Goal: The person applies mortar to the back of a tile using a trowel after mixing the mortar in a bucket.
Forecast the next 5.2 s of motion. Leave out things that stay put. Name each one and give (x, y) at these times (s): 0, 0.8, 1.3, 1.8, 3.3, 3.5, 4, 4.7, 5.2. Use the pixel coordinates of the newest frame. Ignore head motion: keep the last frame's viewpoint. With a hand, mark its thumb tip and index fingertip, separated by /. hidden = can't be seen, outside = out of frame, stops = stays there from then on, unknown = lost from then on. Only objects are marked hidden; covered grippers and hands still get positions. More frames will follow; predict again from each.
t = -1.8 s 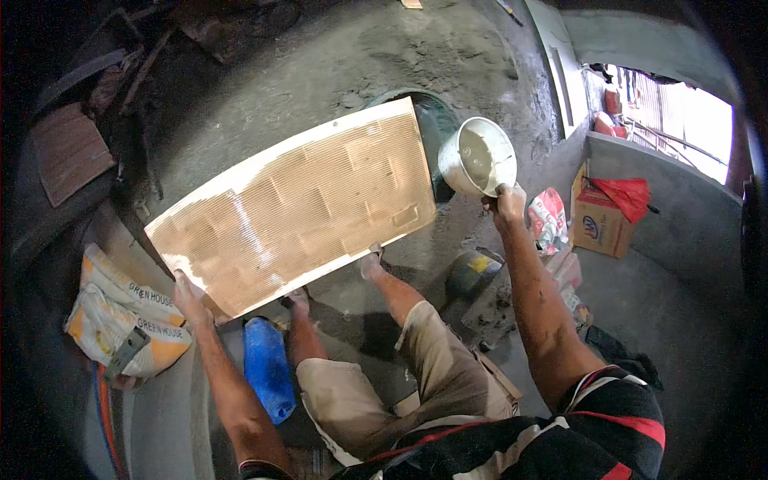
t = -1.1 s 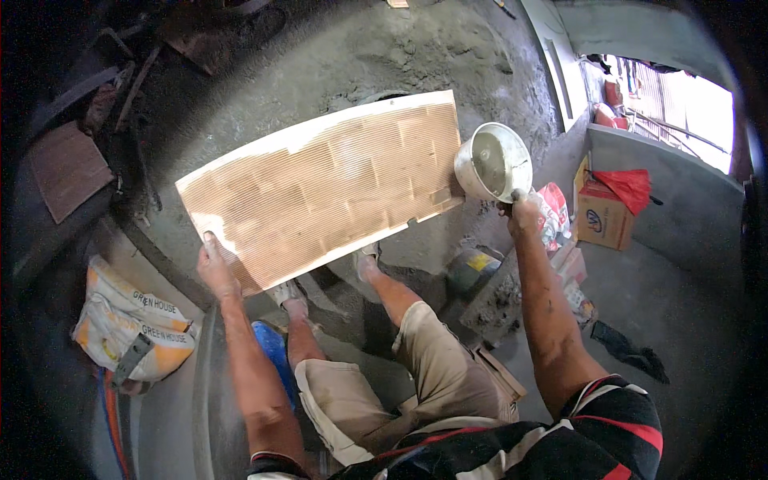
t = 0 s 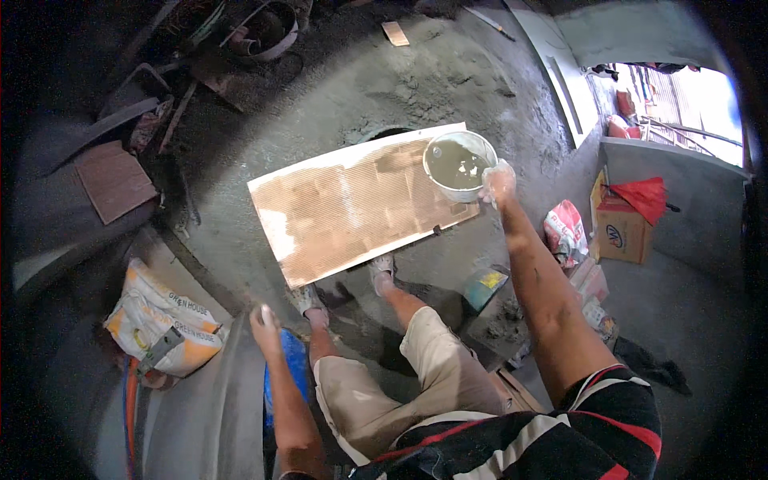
white plastic water dipper: (461, 166) (488, 159) (454, 156) (414, 160) (320, 216) (325, 231) (333, 259) (421, 240) (490, 225)
left hand: (265, 307)/(263, 308) (305, 394)/(305, 394) (306, 398)/(307, 397) (304, 402)/(305, 400) (305, 403)/(307, 400) (307, 401)/(310, 398) (305, 399)/(306, 396) (303, 388)/(305, 387) (301, 372)/(302, 371)
right hand: (484, 173)/(484, 171) (512, 167)/(515, 166) (479, 157)/(487, 155) (444, 155)/(451, 150) (339, 202)/(346, 190) (347, 220)/(351, 205) (358, 257)/(361, 228) (447, 240)/(449, 218) (513, 229)/(518, 217)

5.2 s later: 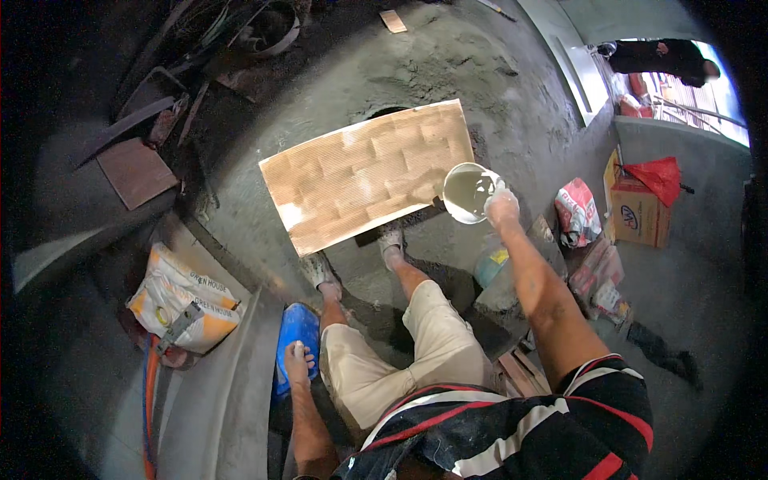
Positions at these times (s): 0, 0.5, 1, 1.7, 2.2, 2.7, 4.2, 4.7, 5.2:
large tan ribbed tile: (370, 174) (370, 174) (367, 171) (319, 212) (322, 211) (319, 208) (381, 153) stops
white plastic water dipper: (472, 193) (494, 185) (497, 176) (433, 154) (419, 150) (414, 158) hidden hidden hidden
left hand: (300, 342)/(301, 343) (256, 230)/(263, 237) (271, 201)/(278, 210) (215, 263)/(221, 265) (218, 258)/(223, 264) (216, 254)/(222, 260) (269, 184)/(247, 192) (280, 243)/(264, 237) (325, 236)/(310, 244)
right hand: (495, 196)/(499, 185) (510, 204)/(509, 197) (517, 192)/(515, 192) (458, 159)/(453, 163) (431, 150)/(437, 153) (406, 177)/(410, 186) (472, 149)/(486, 151) (477, 265)/(478, 269) (472, 308)/(474, 308)

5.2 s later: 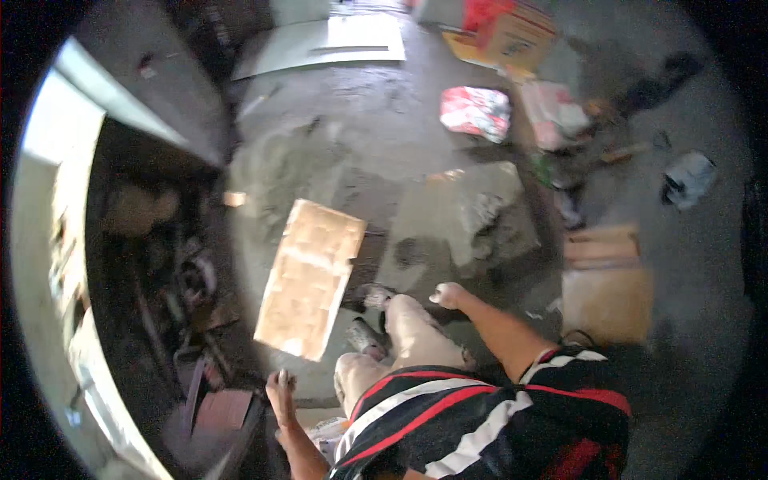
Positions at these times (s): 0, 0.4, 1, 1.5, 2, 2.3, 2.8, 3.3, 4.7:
right hand: (430, 301)/(440, 295) (393, 277)/(402, 268) (361, 246)/(366, 242) (387, 266)/(395, 266) (335, 268)/(342, 266) (348, 275)/(354, 275) (383, 252)/(388, 260) (349, 308)/(352, 305) (185, 311)/(189, 308)

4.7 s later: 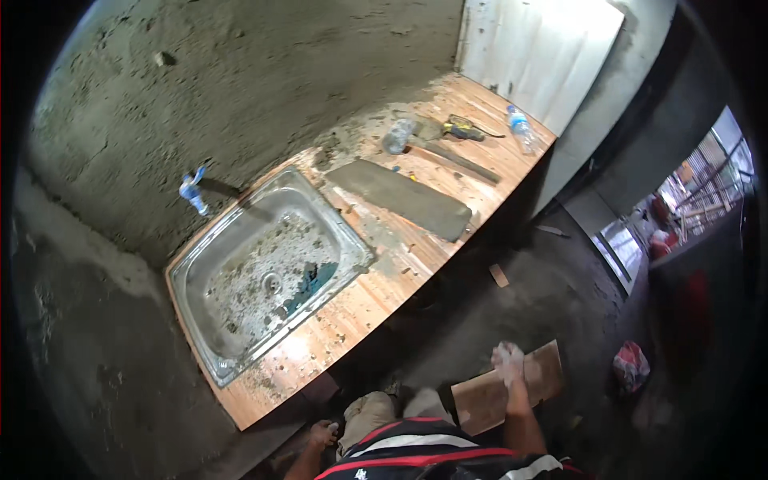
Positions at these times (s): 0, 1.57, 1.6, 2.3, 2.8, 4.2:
wooden-handled mallet: (434, 148) (440, 118) (446, 106) (479, 103) (477, 104) (483, 101)
yellow and black tape measure: (462, 127) (462, 127) (462, 127) (462, 127) (462, 127) (502, 86)
left hand: (339, 425)/(334, 422) (367, 302)/(362, 294) (364, 304)/(359, 296) (352, 333)/(349, 325) (350, 325)/(348, 320) (363, 309)/(358, 306)
right hand: (501, 345)/(500, 344) (470, 152)/(471, 148) (474, 143)/(475, 138) (490, 125)/(495, 127) (491, 125)/(494, 126) (504, 93)/(500, 87)

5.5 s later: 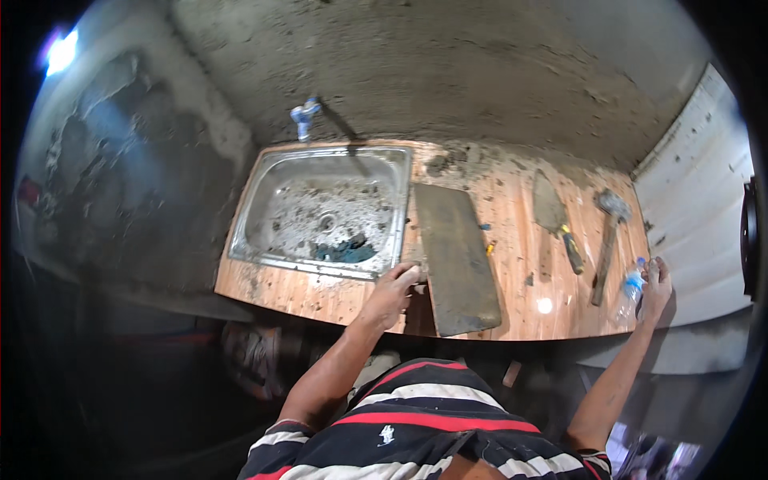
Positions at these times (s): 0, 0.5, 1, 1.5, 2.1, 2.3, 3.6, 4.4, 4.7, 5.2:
rectangular mortar-stained float: (456, 258) (440, 258) (320, 215) (334, 225) (324, 224) stops
pointed trowel with yellow and black handle: (558, 221) (552, 219) (552, 217) (559, 222) (559, 222) (559, 222) (468, 185) (486, 162) (485, 160) (521, 178)
yellow pencil: (491, 248) (491, 248) (491, 248) (491, 248) (617, 263) (602, 269) hidden (579, 314) stops
left hand: (417, 273)/(421, 268) (425, 282)/(428, 274) (310, 223)/(311, 222) (329, 227)/(336, 226) (287, 244)/(293, 239) (293, 324)/(317, 304) (314, 384)/(312, 379) (338, 417)/(335, 416) (339, 425)/(334, 422) (314, 379)/(314, 379)
right hand: (652, 263)/(653, 258) (569, 241)/(569, 232) (573, 255)/(574, 248) (481, 276)/(499, 283) (619, 277)/(623, 275) (617, 263)/(622, 258) (496, 198)/(505, 195) (516, 162)/(517, 154) (513, 165)/(515, 156) (554, 202)/(558, 191)

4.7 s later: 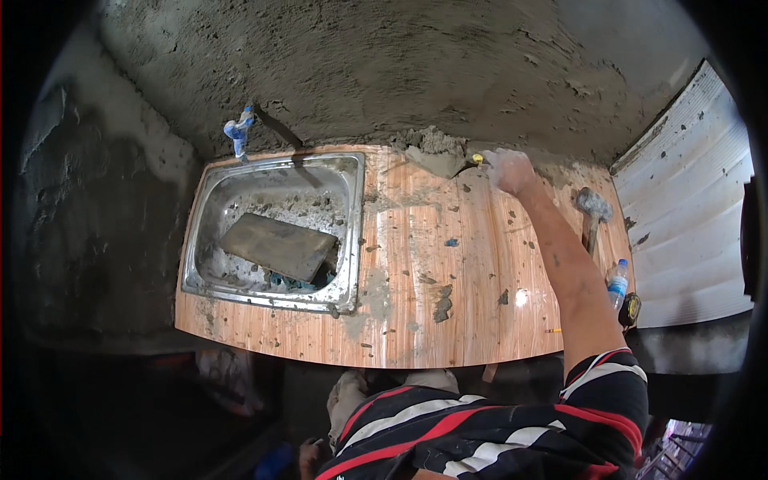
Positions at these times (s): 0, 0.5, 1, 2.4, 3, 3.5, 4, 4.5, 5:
pointed trowel with yellow and black handle: (452, 162) (496, 187) (557, 438) outside outside outside outside outside outside
left hand: (322, 440)/(317, 437) (291, 398)/(290, 396) (274, 337)/(273, 339) (252, 404)/(251, 401) (304, 452)/(304, 450) (282, 426)/(281, 420) (269, 473)/(269, 469) (266, 463)/(266, 461) (273, 459)/(272, 455)
right hand: (485, 167)/(487, 156) (534, 213)/(539, 200) outside/(559, 476) outside outside outside outside outside outside

